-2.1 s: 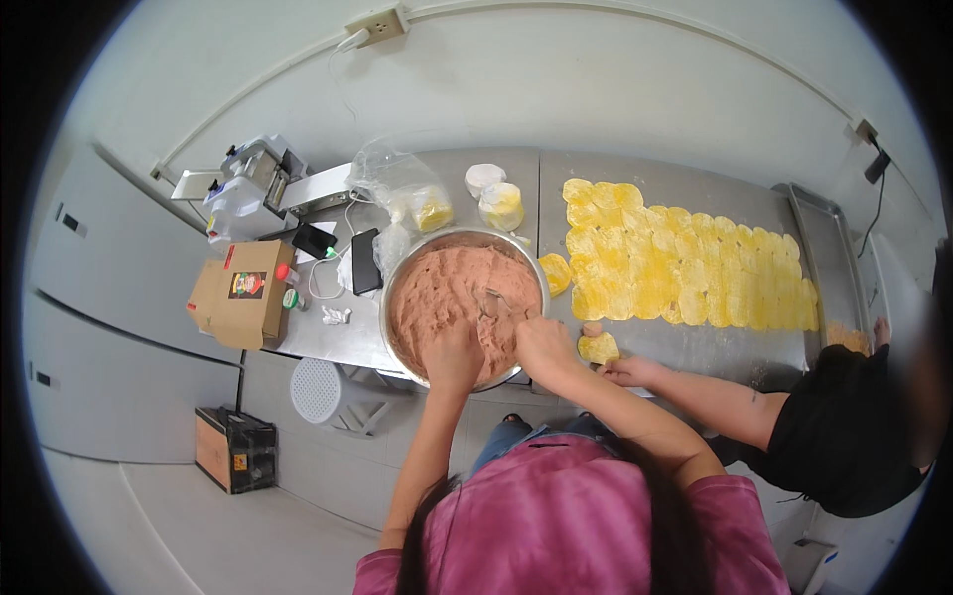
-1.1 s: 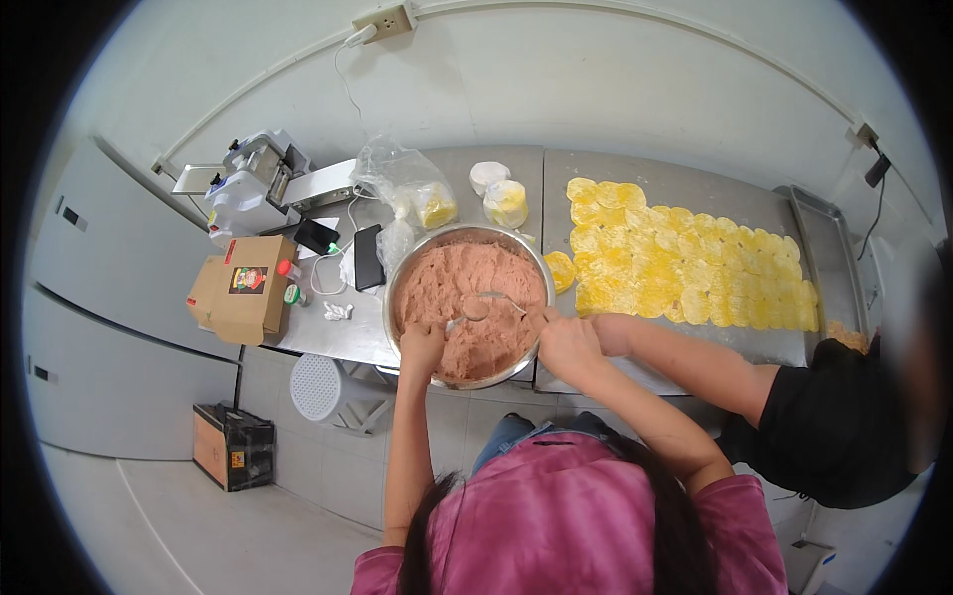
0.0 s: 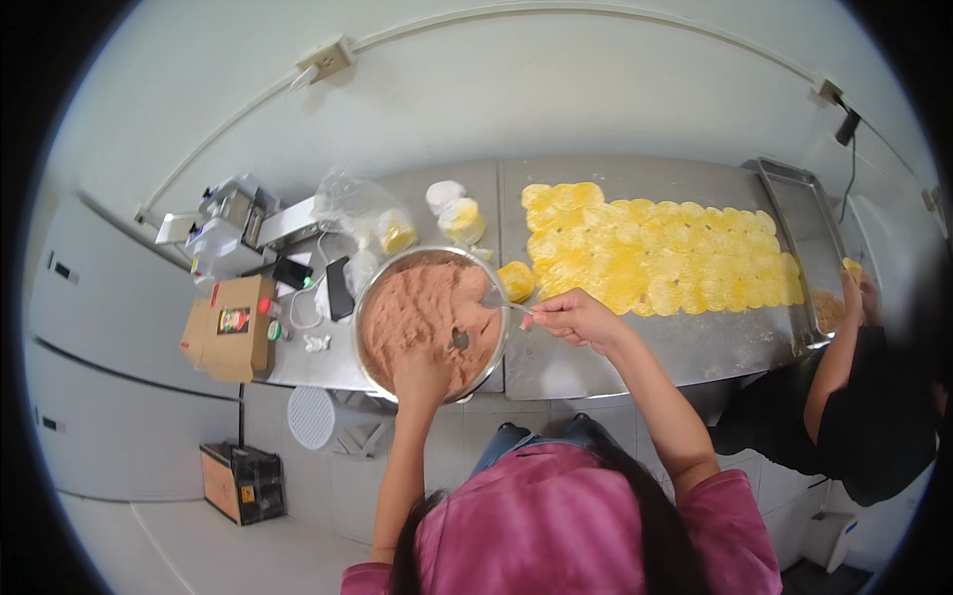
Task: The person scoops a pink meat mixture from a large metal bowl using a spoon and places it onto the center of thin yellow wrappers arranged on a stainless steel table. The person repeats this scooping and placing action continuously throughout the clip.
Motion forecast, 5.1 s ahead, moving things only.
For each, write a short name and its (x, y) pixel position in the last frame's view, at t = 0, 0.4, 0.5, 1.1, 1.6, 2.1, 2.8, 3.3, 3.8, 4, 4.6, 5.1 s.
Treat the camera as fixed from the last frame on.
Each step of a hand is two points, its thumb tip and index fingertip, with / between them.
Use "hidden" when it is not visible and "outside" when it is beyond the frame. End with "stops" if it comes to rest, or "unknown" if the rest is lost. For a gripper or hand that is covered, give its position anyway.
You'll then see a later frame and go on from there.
metal tablespoon: (506, 303) (787, 246) (836, 260) (766, 244) (700, 234) (470, 332) (454, 329) (443, 369) (434, 355) (432, 381) (437, 331) (446, 323)
round metal measuring scoop: (454, 345) (439, 348) (435, 347) (422, 355) (451, 358) (434, 368) (398, 367) (391, 351) (386, 349) (384, 355) (402, 356) (408, 347)
portion of pink meat filling: (481, 295) (784, 208) (842, 232) (800, 291) stops
left hand: (440, 350)/(437, 355) (416, 355)/(414, 363) (412, 354)/(409, 365) (400, 360)/(395, 367) (429, 368)/(423, 375) (413, 376)/(414, 388) (380, 370)/(384, 383) (380, 369)/(393, 380) (374, 371)/(391, 386) (373, 374)/(391, 389) (385, 368)/(400, 386) (391, 355)/(404, 372)
right hand: (538, 318)/(530, 327) (786, 282)/(785, 272) (823, 299)/(830, 287) (800, 326)/(811, 313) (708, 270)/(699, 265) (514, 327)/(490, 317) (484, 329)/(478, 320) (471, 380)/(476, 374) (462, 365)/(466, 362) (458, 386)/(462, 383) (466, 338)/(453, 334) (494, 344)/(469, 318)

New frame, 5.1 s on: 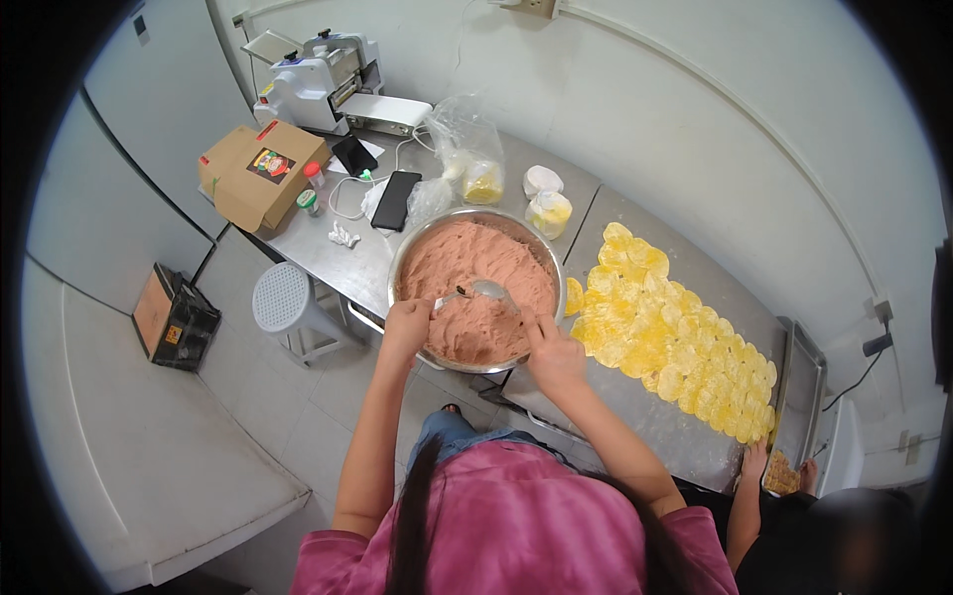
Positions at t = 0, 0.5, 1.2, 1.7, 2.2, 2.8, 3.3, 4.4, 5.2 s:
metal tablespoon: (503, 297) (505, 294) (497, 297) (514, 279) (502, 283) (530, 303) (768, 365) (773, 387) (773, 403)
round metal measuring scoop: (451, 296) (458, 295) (462, 296) (463, 281) (473, 278) (481, 292) (488, 304) (441, 305) (424, 286)
portion of pink meat filling: (469, 286) (474, 282) (476, 285) (477, 267) (482, 269) (505, 284) (766, 335) hidden (759, 436)
left hand: (430, 293)/(432, 317) (435, 293)/(437, 317) (440, 290)/(442, 316) (434, 287)/(439, 316) (456, 285)/(448, 300) (495, 300)/(480, 312) (470, 312)/(464, 310) (424, 310)/(412, 321) (414, 293)/(395, 294)
right hand: (533, 342)/(529, 306) (535, 344)/(532, 307) (527, 344)/(524, 306) (540, 331)/(535, 299) (530, 333)/(527, 303) (549, 326)/(541, 323) (751, 395)/(754, 386) (764, 408)/(766, 401) (773, 416)/(770, 417)

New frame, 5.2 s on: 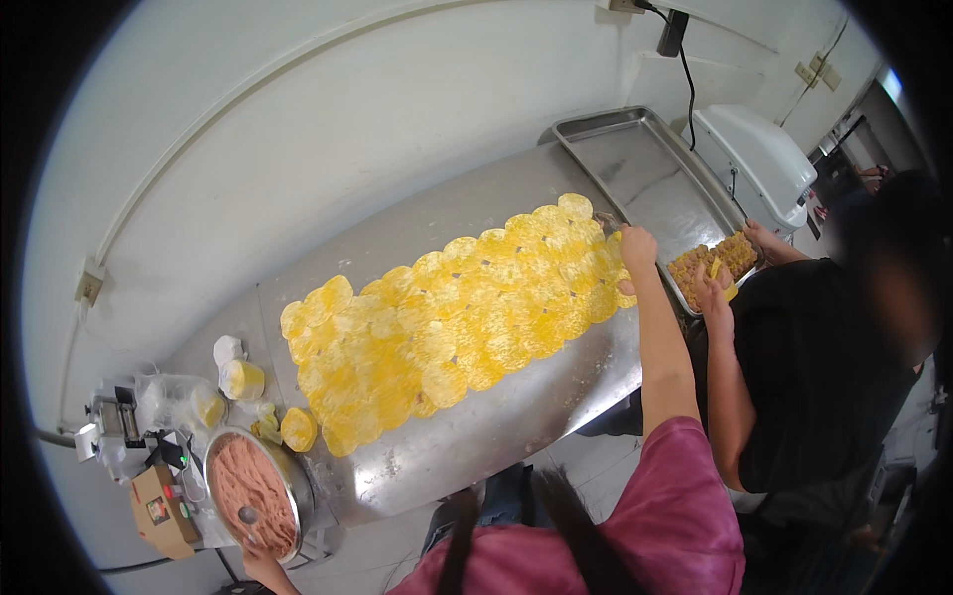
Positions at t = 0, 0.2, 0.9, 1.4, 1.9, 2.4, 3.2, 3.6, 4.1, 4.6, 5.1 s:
metal tablespoon: (612, 222) (605, 228) (620, 243) (644, 227) hidden hidden (306, 452) (270, 533) (290, 532) (257, 499) (264, 506)
round metal measuring scoop: (249, 522) (253, 530) (253, 533) (256, 540) (260, 540) (264, 543) (256, 538) (252, 531) (247, 527) (255, 527) (255, 527)
left hand: (245, 538)/(248, 540) (250, 544)/(251, 546) (250, 550)/(256, 554) (257, 558)/(261, 559) (260, 559)/(262, 558) (264, 560)/(270, 562) (257, 557)/(274, 560) (253, 546)/(267, 549) (252, 543)/(268, 547) (253, 542)/(272, 547) (249, 534)/(267, 542)
right hand: (627, 233)/(626, 235) (625, 240)/(625, 242) (640, 249)/(635, 245) (670, 254)/(665, 244) (669, 318)/(668, 304) (660, 322)/(669, 299) (339, 449)/(335, 448) (282, 523)/(274, 518) (304, 530)/(308, 524) (284, 509)/(272, 502) (305, 515)/(272, 506)

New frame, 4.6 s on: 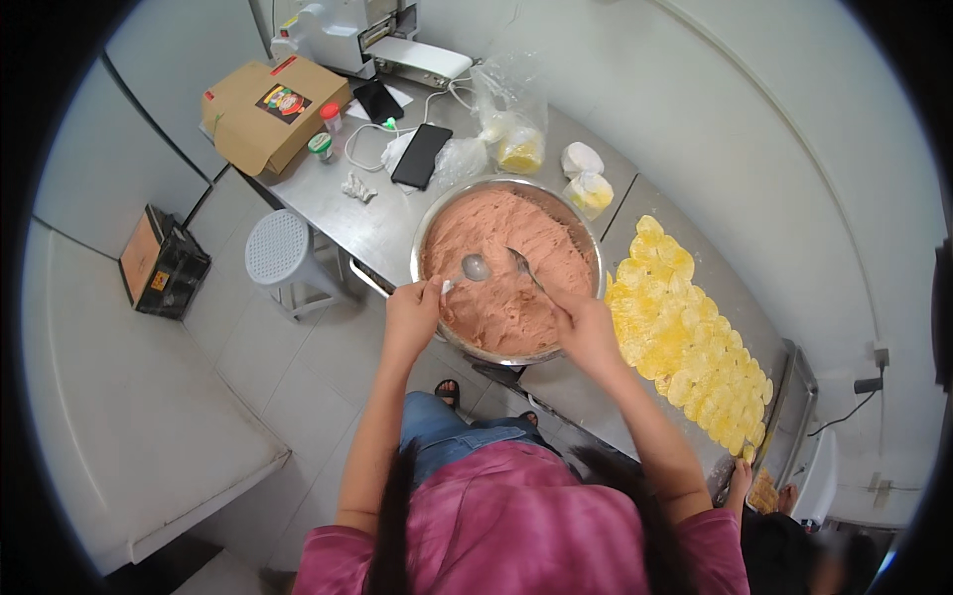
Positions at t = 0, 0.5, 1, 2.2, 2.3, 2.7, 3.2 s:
metal tablespoon: (529, 272) (534, 287) (535, 293) (533, 286) (534, 280) (528, 272) (533, 272)
round metal measuring scoop: (465, 274) (474, 276) (485, 284) (482, 282) (480, 276) (506, 279) (499, 266)
left hand: (436, 277)/(436, 303) (454, 270)/(449, 297) (462, 279)/(458, 301) (450, 280)/(448, 311) (449, 278)/(447, 307) (491, 286)/(473, 298) (484, 267)/(468, 278)
right hand: (551, 316)/(542, 295) (563, 345)/(561, 305) (553, 351)/(556, 308) (551, 338)/(553, 303) (553, 336)/(553, 303) (540, 332)/(544, 297) (543, 338)/(551, 305)

